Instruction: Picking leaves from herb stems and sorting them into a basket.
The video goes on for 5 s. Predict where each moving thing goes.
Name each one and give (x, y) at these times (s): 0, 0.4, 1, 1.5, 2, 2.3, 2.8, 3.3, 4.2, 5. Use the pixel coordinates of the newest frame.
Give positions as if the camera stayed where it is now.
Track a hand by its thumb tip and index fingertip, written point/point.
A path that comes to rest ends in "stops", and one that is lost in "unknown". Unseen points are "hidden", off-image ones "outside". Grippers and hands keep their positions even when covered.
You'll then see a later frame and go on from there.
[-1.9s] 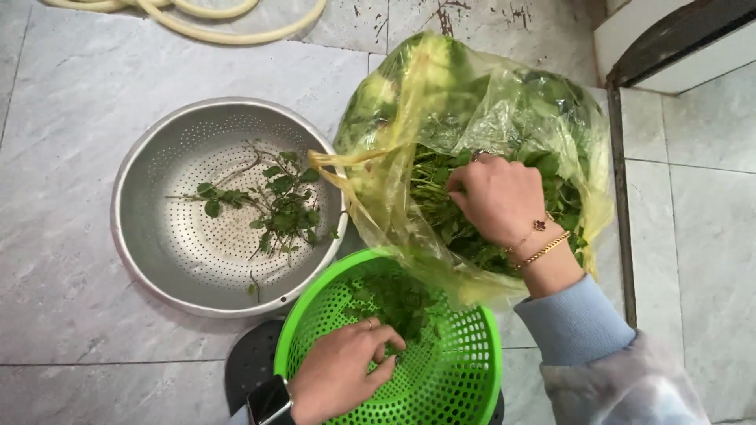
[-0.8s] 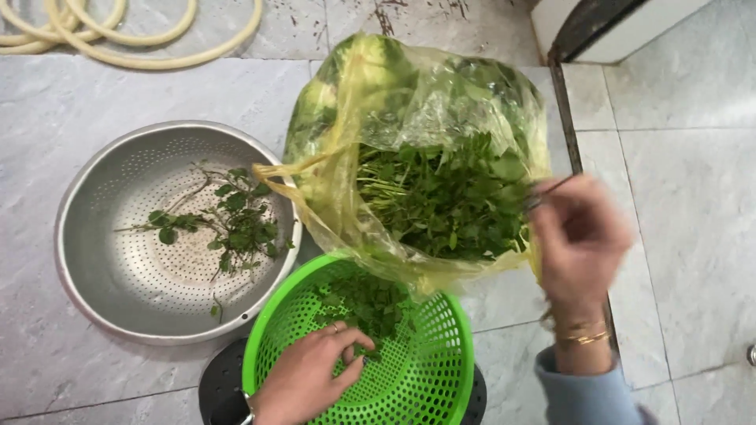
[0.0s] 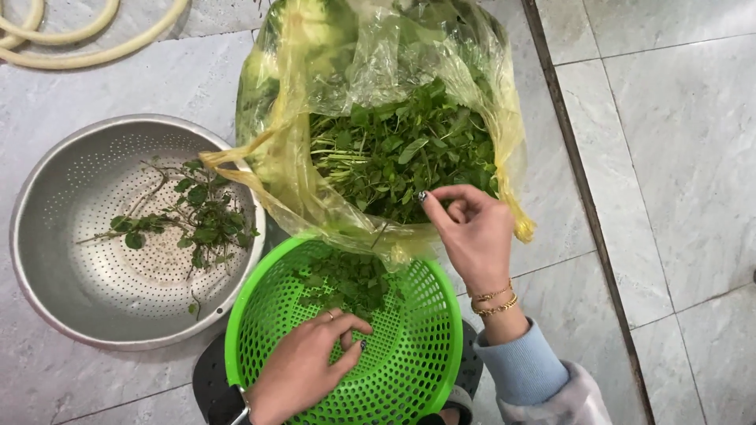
long herb sprig with reddish-brown stem: (402, 205) (393, 204) (465, 153) (450, 183) (412, 267) (397, 284) (381, 307) (398, 339) (407, 325) (409, 324)
left hand: (357, 353)/(364, 335) (354, 351)/(362, 335) (354, 348)/(366, 330) (354, 340)/(365, 325) (338, 312)/(339, 279) (343, 325)/(356, 289) (355, 328)/(361, 313) (377, 344)/(381, 325) (367, 336)/(368, 322) (365, 341)/(365, 332)
right hand: (430, 200)/(432, 201) (418, 198)/(422, 194) (495, 161)/(497, 147) (477, 214)/(475, 203) (462, 319)/(458, 308) (448, 326)/(443, 312) (481, 304)/(474, 276) (411, 358)/(408, 331) (423, 350)/(428, 334) (415, 352)/(417, 338)

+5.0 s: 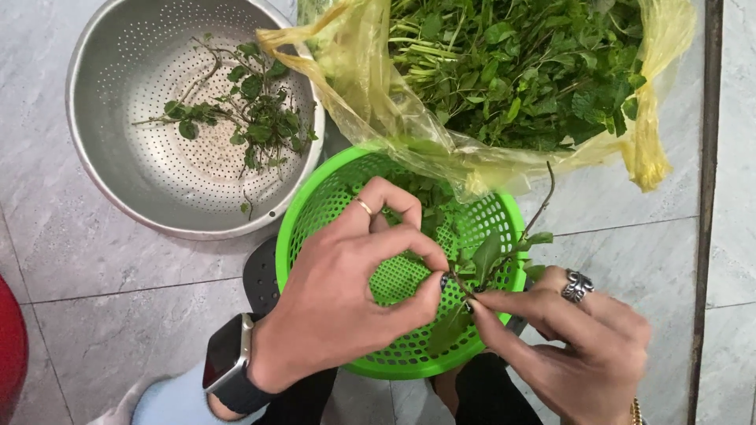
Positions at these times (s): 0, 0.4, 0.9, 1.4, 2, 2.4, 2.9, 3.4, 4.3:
long herb sprig with reddish-brown stem: (487, 274) (472, 284) (468, 284) (463, 288) (465, 278) (460, 288) (461, 289) (464, 289) (459, 278)
left hand: (432, 287)/(433, 276) (422, 269)/(428, 257) (447, 294)/(450, 278) (422, 268)/(430, 255) (434, 295)/(431, 285) (425, 271)/(436, 241) (437, 274)/(445, 260) (436, 299)/(449, 271) (440, 283)/(445, 268)
right hand: (482, 302)/(491, 290) (486, 310)/(489, 302) (482, 307)/(482, 304) (479, 310)/(479, 303) (464, 308)/(467, 298) (476, 296)/(479, 293) (476, 303)/(477, 297) (485, 300)/(483, 286) (468, 307)/(468, 275)

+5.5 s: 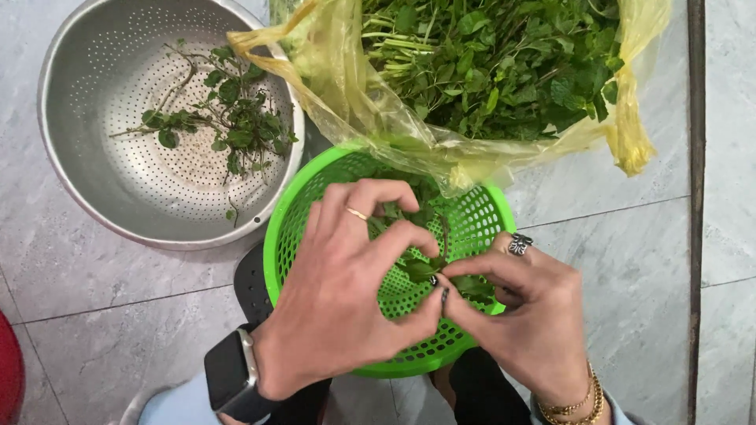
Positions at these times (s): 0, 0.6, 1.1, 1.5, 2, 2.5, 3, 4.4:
long herb sprig with reddish-brown stem: (442, 262) (443, 256) (424, 252) (428, 252) (442, 246) (445, 247) (437, 250) (439, 260)
left hand: (436, 291)/(429, 254) (413, 267)/(413, 260) (411, 238)/(409, 236) (406, 232)/(414, 238) (424, 268)/(428, 252) (428, 263)/(426, 252) (420, 265)/(419, 250) (417, 267)/(424, 255)
right hand: (448, 296)/(450, 277) (454, 289)/(456, 273) (490, 275)/(510, 229) (454, 286)/(464, 261) (458, 279)/(462, 266) (459, 277)/(462, 264) (454, 283)/(465, 274) (459, 283)/(451, 269)

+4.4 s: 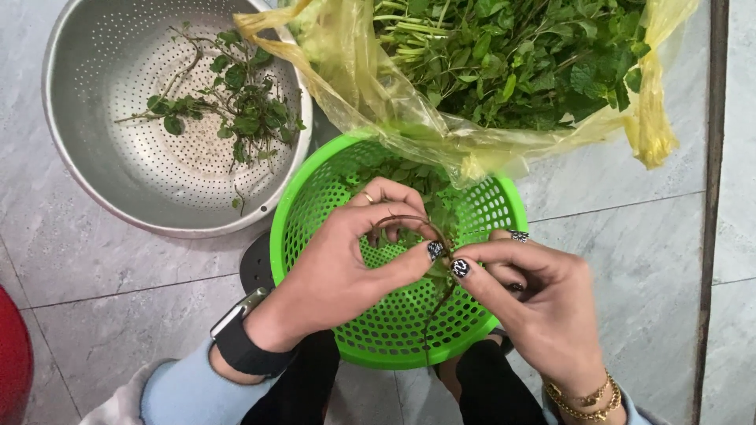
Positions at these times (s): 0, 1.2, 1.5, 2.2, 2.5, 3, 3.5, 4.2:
long herb sprig with reddish-brown stem: (446, 253) (446, 248) (462, 237) (453, 230) (441, 221) (440, 225) (439, 227) (453, 232)
left hand: (425, 258)/(432, 247) (404, 225)/(406, 225) (408, 234)/(415, 223) (439, 264)/(432, 248) (427, 252)/(422, 244) (427, 255)/(427, 248) (427, 257)/(423, 250) (413, 241)/(405, 236)
right hand: (466, 276)/(458, 262) (461, 268)/(456, 260) (475, 249)/(472, 241) (461, 250)/(460, 239) (490, 254)/(497, 235) (460, 257)/(467, 244) (459, 261)/(462, 253) (467, 257)/(467, 241)

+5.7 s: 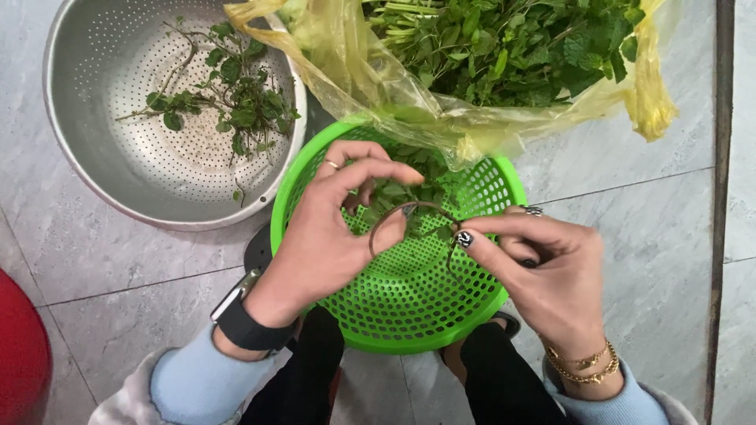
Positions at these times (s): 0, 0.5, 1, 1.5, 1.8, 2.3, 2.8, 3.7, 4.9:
long herb sprig with reddish-brown stem: (446, 217) (420, 240) (421, 245) (435, 227) (435, 221) (435, 225) (458, 220) (455, 218) (427, 206)
left hand: (405, 227)/(415, 186) (427, 254)/(430, 229) (426, 257)/(428, 232) (424, 252)/(431, 184) (430, 253)/(442, 223) (430, 252)/(439, 227) (433, 256)/(444, 232) (420, 243)/(435, 181) (425, 245)/(425, 224)
right hand: (470, 242)/(468, 227) (460, 260)/(474, 228) (458, 257)/(472, 237) (467, 253)/(469, 233) (466, 254)/(467, 239) (465, 256)/(466, 246) (470, 257)/(467, 247) (473, 255)/(462, 250) (458, 262)/(456, 261)

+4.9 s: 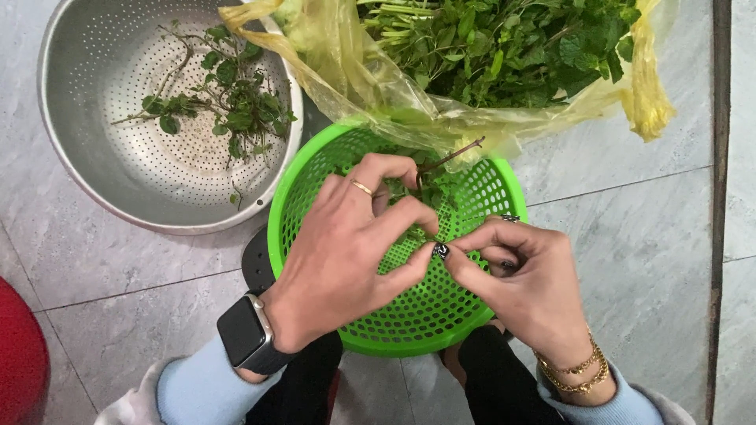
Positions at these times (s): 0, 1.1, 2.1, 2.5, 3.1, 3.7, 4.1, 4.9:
long herb sprig with reddish-brown stem: (425, 207) (453, 192) hidden hidden hidden hidden hidden hidden
small herb sprig with thin dark stem: hidden hidden hidden hidden hidden (459, 52) (482, 190) (452, 231)
left hand: (423, 246)/(423, 225) (387, 231)/(388, 212) (373, 234)/(382, 214) (389, 236)/(400, 217) (403, 141)/(397, 132) (456, 52)/(450, 35) (466, 224)/(468, 205) (413, 227)/(434, 204)
right hand: (456, 262)/(454, 262) (474, 236)/(474, 225) (524, 119)/(527, 109) (469, 112)/(480, 97) (521, 104)/(533, 100) (524, 157)/(526, 145) (505, 230)/(502, 206) (472, 270)/(466, 252)

